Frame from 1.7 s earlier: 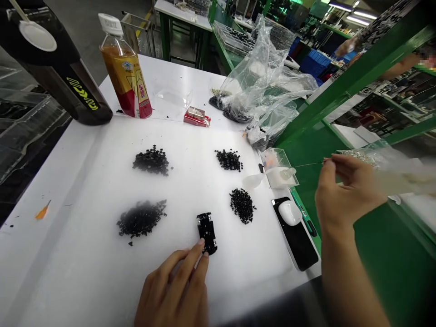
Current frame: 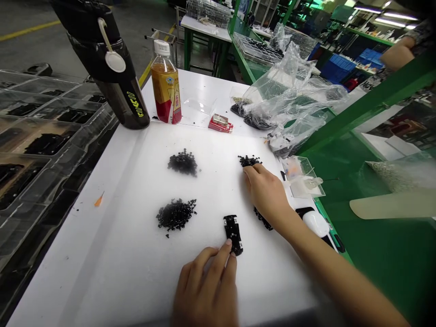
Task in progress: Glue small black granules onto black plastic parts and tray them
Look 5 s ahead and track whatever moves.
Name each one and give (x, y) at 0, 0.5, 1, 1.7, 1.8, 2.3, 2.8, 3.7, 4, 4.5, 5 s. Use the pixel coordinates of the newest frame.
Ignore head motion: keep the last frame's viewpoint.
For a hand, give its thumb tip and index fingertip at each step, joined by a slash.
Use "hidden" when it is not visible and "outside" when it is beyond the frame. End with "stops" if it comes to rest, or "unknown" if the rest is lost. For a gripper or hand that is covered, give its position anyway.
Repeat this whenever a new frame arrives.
small black granule: hidden hidden (257, 239) (256, 244) (256, 244) (245, 250) (243, 249) (243, 249) (252, 250) (250, 245) (248, 245)
right hand: (251, 175)/(245, 177) (268, 242)/(259, 246) (270, 242)/(264, 240) (261, 248)/(259, 247) (262, 248)/(259, 248) (253, 255)/(245, 250) (257, 260)/(242, 249) (251, 253)/(244, 252) (258, 256)/(250, 251) (263, 248)/(260, 251) (252, 249)/(250, 250)

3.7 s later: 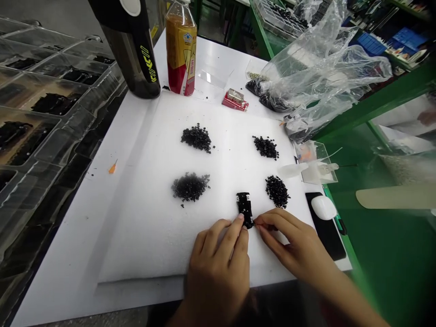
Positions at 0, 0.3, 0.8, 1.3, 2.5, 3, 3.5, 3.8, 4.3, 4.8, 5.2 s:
small black granule: hidden hidden hidden hidden hidden hidden hidden (210, 151) (237, 182) (268, 217) (269, 219)
left hand: (236, 238)/(249, 230) (237, 239)/(251, 231) (238, 237)/(251, 229) (238, 238)/(250, 228) (241, 241)/(249, 230) (240, 240)/(250, 230) (235, 245)/(248, 233) (233, 242)/(248, 232) (235, 242)/(248, 229) (233, 239)/(248, 218) (227, 221)/(228, 209)
right hand: (262, 228)/(255, 226) (267, 231)/(260, 226) (273, 224)/(270, 226) (263, 225)/(260, 225) (265, 233)/(252, 224) (266, 236)/(257, 227) (227, 154)/(221, 154) (216, 155)/(210, 156) (240, 172)/(241, 175) (273, 224)/(272, 218) (275, 221)/(272, 223)

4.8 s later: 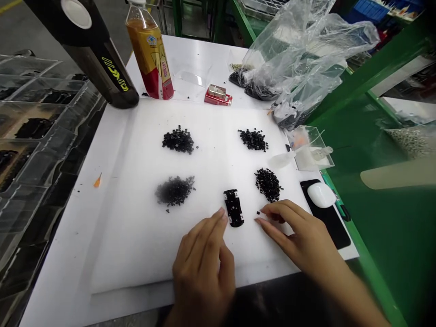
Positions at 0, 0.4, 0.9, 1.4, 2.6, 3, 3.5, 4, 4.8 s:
white needle-tip glue bottle: (281, 160) (281, 160) (281, 160) (281, 160) (281, 160) (281, 160) (281, 160) (281, 160) (325, 213)
left hand: (219, 239)/(231, 217) (211, 222)/(212, 210) (210, 223)/(210, 226) (212, 223)/(203, 189) (221, 234)/(237, 223) (223, 237)/(239, 223) (224, 236)/(238, 225) (218, 225)/(248, 205) (224, 219)/(233, 207)
right hand: (263, 219)/(263, 213) (266, 216)/(263, 218) (246, 230)/(239, 230) (245, 230)/(235, 227) (234, 224)/(248, 218) (233, 221)/(247, 218) (232, 220)/(248, 217) (302, 201)/(299, 206) (325, 192)/(327, 208)

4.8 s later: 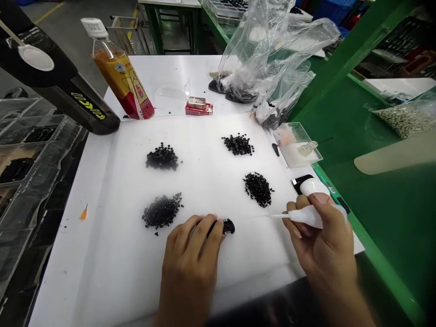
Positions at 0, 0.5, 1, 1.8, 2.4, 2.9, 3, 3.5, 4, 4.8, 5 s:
white needle-tip glue bottle: (315, 215) (299, 220) (295, 220) (295, 220) (301, 225) (297, 226) (297, 226) (306, 207) (291, 212) stops
left hand: (215, 235)/(223, 221) (217, 230)/(223, 219) (218, 229)/(223, 219) (218, 231)/(223, 221) (217, 236)/(225, 228) (219, 239)/(226, 238) (219, 239)/(226, 238) (220, 239)/(227, 232) (220, 239)/(225, 231) (218, 241)/(223, 235) (221, 243)/(223, 238)
right hand: (309, 195)/(316, 210) (289, 202)/(299, 225) (283, 206)/(294, 229) (285, 199)/(290, 218) (293, 205)/(306, 235) (283, 205)/(305, 238) (283, 206)/(304, 238) (306, 206)/(309, 197) (264, 244)/(271, 238) (238, 241)/(238, 243) (238, 238)/(238, 239)

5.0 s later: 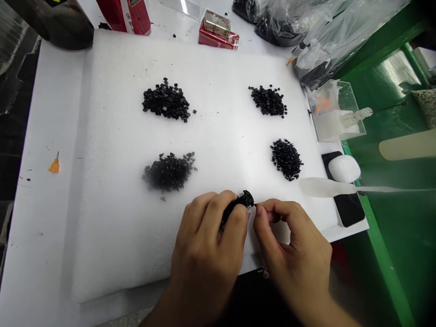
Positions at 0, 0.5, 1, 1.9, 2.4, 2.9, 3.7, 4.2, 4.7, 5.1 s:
black plastic chassis part: (237, 205) (238, 206) (237, 206) (235, 207) (236, 205) (243, 206) (245, 200) hidden hidden hidden
small black granule: (255, 205) hidden hidden (262, 211) (262, 210) (261, 213) (253, 204) hidden hidden hidden
left hand: (240, 214)/(245, 209) (240, 214)/(244, 209) (239, 217)/(244, 208) (239, 216)/(245, 206) (240, 217)/(248, 204) (240, 217)/(243, 198) (237, 217)/(239, 189) (239, 216)/(239, 188) (237, 215)/(239, 191) (238, 215)/(239, 194)
right hand: (261, 211)/(261, 211) (258, 210)/(257, 208) (257, 212)/(255, 207) (267, 216)/(267, 215) (274, 214)/(271, 216) (270, 219)/(267, 219) (258, 211)/(259, 207) (257, 211)/(257, 207) (258, 211)/(254, 204) (262, 222)/(258, 202)

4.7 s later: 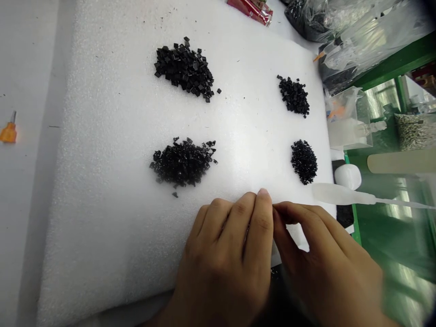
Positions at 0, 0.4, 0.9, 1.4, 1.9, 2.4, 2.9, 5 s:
left hand: (260, 219)/(267, 192) (262, 218)/(266, 195) (260, 218)/(266, 193) (260, 226)/(267, 202) (261, 220)/(270, 198) (263, 220)/(270, 201) (262, 221)/(268, 201) unknown
right hand: (278, 215)/(274, 206) (279, 226)/(282, 205) (275, 233)/(273, 209) (271, 233)/(271, 207) (287, 219)/(282, 218) (280, 216)/(278, 213) (277, 214)/(276, 206) unknown

